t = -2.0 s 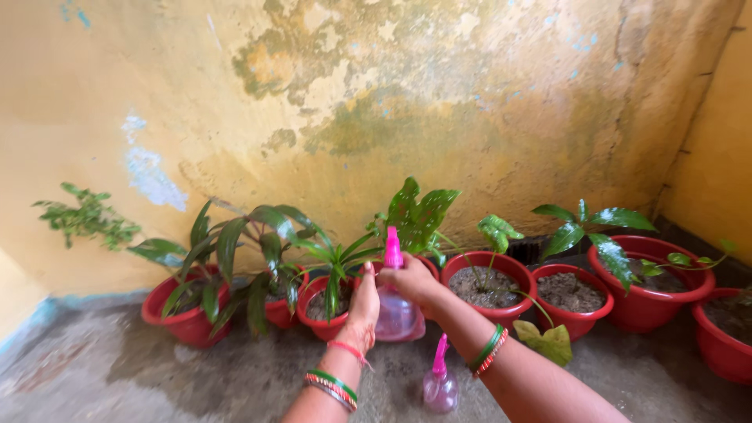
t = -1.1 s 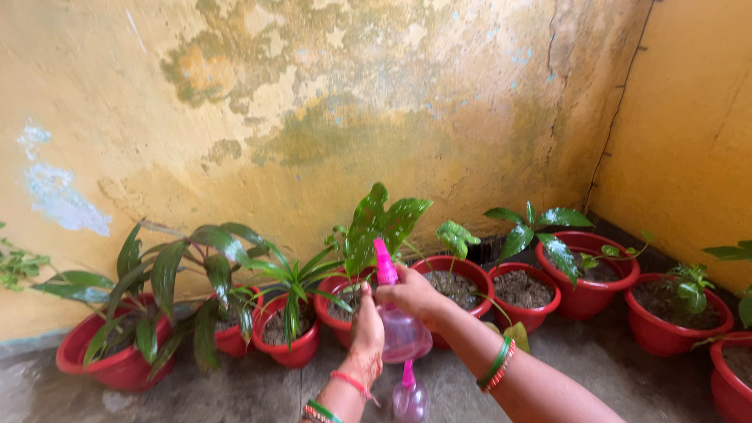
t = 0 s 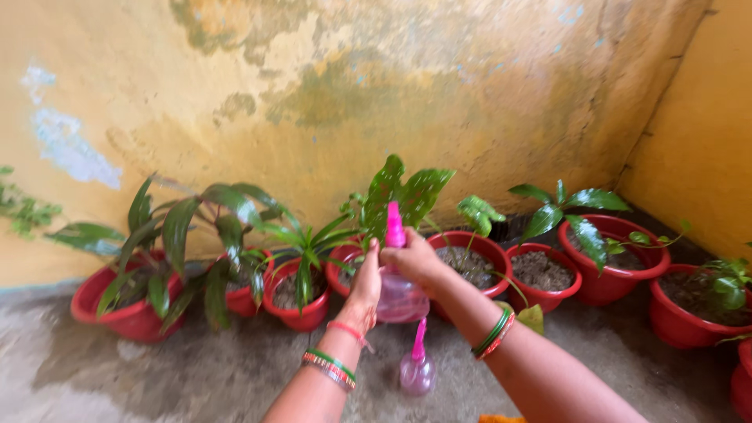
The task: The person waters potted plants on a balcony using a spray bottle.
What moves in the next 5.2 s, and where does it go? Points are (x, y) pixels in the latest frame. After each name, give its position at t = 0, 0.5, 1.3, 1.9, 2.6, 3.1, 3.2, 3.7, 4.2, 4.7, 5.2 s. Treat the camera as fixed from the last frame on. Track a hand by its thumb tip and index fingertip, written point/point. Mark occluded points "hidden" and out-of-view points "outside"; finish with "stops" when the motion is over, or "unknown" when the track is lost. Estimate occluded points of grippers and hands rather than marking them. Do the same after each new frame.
clear spray bottle with pink nozzle: (399, 277) (403, 272) (397, 252) (409, 260) (413, 254) (427, 264) (430, 265) (458, 292) (511, 301) (515, 288) (496, 288)
left hand: (370, 241)/(393, 256) (374, 238)/(394, 260) (371, 213)/(383, 226) (384, 221)/(400, 236) (386, 218)/(405, 230) (399, 223)/(413, 231) (404, 223)/(419, 234) (435, 250)/(446, 268) (487, 257)/(509, 285) (488, 248)/(507, 276) (468, 250)/(482, 270)
right hand: (381, 254)/(387, 237) (384, 251)/(391, 240) (377, 229)/(384, 218) (392, 234)/(399, 224) (398, 231)/(408, 216) (411, 239)/(417, 221) (414, 237)/(420, 221) (445, 266)/(449, 252) (499, 273)/(502, 262) (502, 263)/(501, 254) (483, 268)/(483, 254)

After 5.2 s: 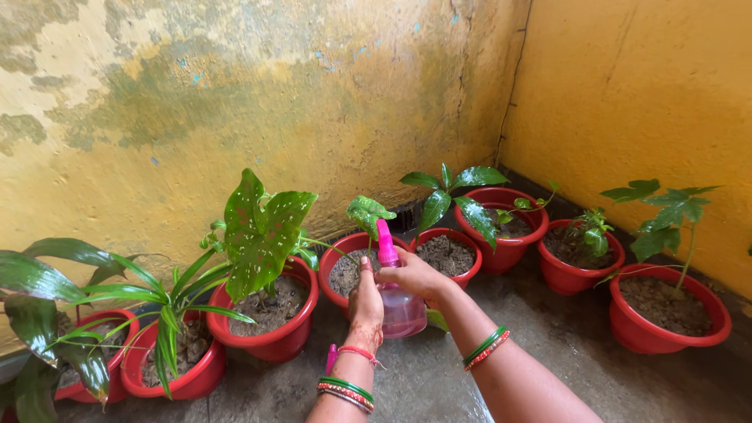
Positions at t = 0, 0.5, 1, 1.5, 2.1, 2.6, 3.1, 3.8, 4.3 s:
clear spray bottle with pink nozzle: (397, 294) (396, 288) (395, 280) (374, 308) (316, 340) (310, 322) (319, 312) (321, 310) (325, 310)
left hand: (361, 260)/(383, 276) (359, 254)/(385, 272) (364, 244)/(388, 263) (339, 274)/(364, 289) (275, 309)/(307, 321) (274, 290)/(298, 306) (286, 282)/(304, 296) (290, 278)/(306, 293) (293, 276)/(310, 294)
right hand: (378, 278)/(377, 261) (374, 270)/(375, 256) (375, 259)/(375, 246) (353, 286)/(355, 272) (290, 322)/(295, 308) (285, 300)/(287, 292) (296, 291)/(299, 284) (296, 290)/(299, 278) (301, 287)/(301, 277)

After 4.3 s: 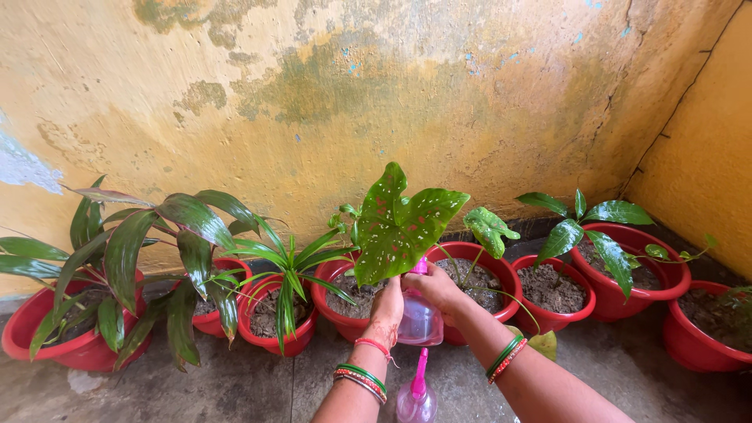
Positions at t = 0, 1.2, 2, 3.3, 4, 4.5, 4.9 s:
clear spray bottle with pink nozzle: (418, 307) (337, 288) (351, 269) (368, 265) (403, 274) (393, 273) (389, 271)
left hand: (393, 266)/(401, 286) (295, 253)/(325, 272) (316, 233)/(337, 253) (336, 227)/(356, 252) (357, 237)/(401, 262) (348, 236)/(385, 257) (351, 236)/(381, 254)
right hand: (403, 279)/(401, 269) (315, 267)/(319, 245) (333, 250)/(340, 239) (349, 238)/(357, 230) (390, 246)/(391, 245) (375, 244)/(377, 241) (370, 246)/(371, 236)

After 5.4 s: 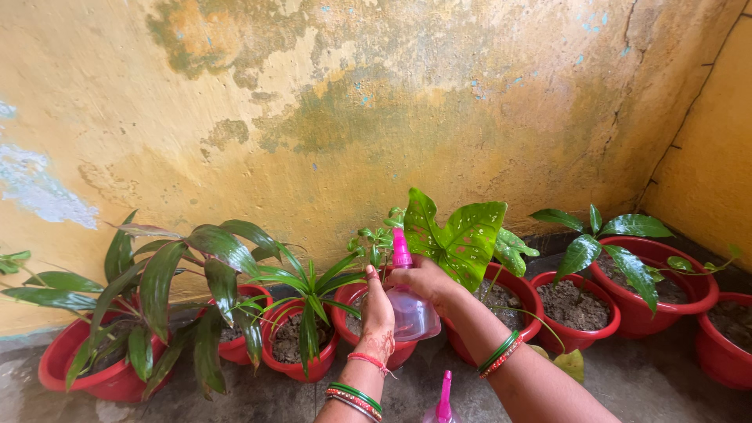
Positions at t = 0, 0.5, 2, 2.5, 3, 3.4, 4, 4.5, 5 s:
clear spray bottle with pink nozzle: (408, 300) (413, 296) (351, 334) (324, 346) (319, 357) (316, 337) (302, 297) (309, 307) (269, 326)
left hand: (367, 267)/(390, 284) (374, 264)/(398, 281) (300, 306)/(319, 314) (272, 319)/(295, 325) (266, 331)/(293, 342) (272, 309)/(294, 319) (261, 263)/(282, 290) (266, 273)/(293, 300) (217, 297)/(251, 321)
right hand: (388, 279)/(389, 272) (392, 273)/(394, 266) (326, 317)/(330, 299) (296, 336)/(298, 317) (289, 345)/(296, 327) (292, 314)/(298, 305) (277, 276)/(285, 269) (284, 284)/(292, 278) (238, 307)/(242, 291)

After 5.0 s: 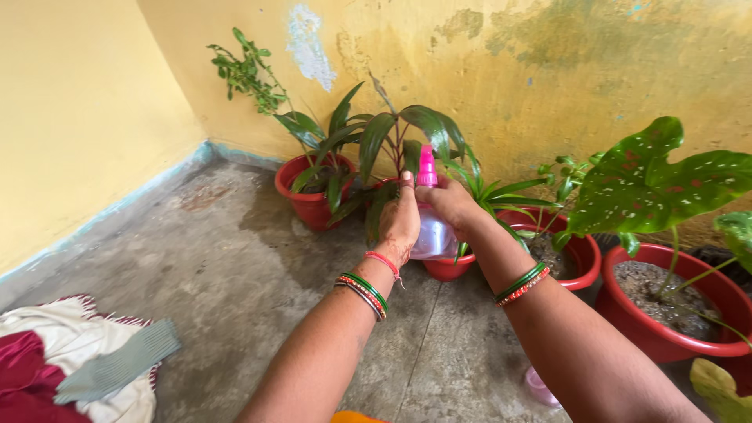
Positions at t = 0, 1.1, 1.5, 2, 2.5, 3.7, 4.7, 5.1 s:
clear spray bottle with pink nozzle: (430, 217) (399, 214) (413, 211) (413, 212) (402, 211) (354, 166) (326, 188) (325, 187)
left hand: (405, 173)/(414, 209) (369, 170)/(385, 201) (385, 168)/(400, 201) (386, 169)/(399, 203) (375, 169)/(390, 202) (318, 129)/(340, 157) (293, 155)/(310, 180) (294, 154)/(313, 179)
right hand: (415, 190)/(418, 181) (384, 187)/(396, 176) (398, 184)/(405, 175) (398, 185)/(401, 178) (387, 187)/(392, 177) (335, 144)/(340, 138) (308, 167)/(317, 163) (306, 165)/(314, 158)

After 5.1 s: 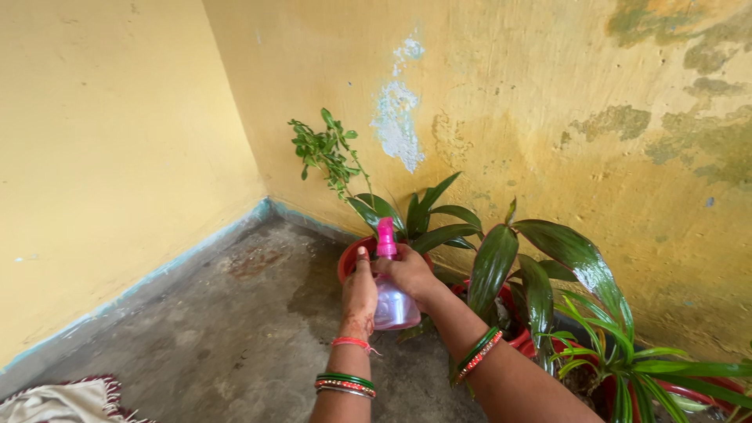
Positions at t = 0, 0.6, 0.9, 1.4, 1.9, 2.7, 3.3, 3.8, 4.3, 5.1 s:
clear spray bottle with pink nozzle: (391, 288) (391, 297) (390, 295) (379, 273) (397, 267) (411, 315) (409, 308) (398, 290) (398, 281) (457, 295)
left hand: (360, 247)/(375, 271) (357, 260)/(376, 282) (357, 258)/(377, 281) (351, 233)/(365, 248) (371, 228)/(381, 256) (385, 272)/(393, 293) (382, 264)/(388, 282) (369, 250)/(381, 272) (370, 237)/(380, 261) (434, 248)/(441, 273)
right hand: (374, 264)/(381, 251) (373, 274)/(377, 261) (373, 272)/(383, 258) (363, 248)/(368, 239) (382, 243)/(393, 233) (395, 290)/(406, 277) (393, 282)/(403, 269) (381, 268)/(391, 250) (381, 257)/(390, 244) (441, 264)/(451, 253)

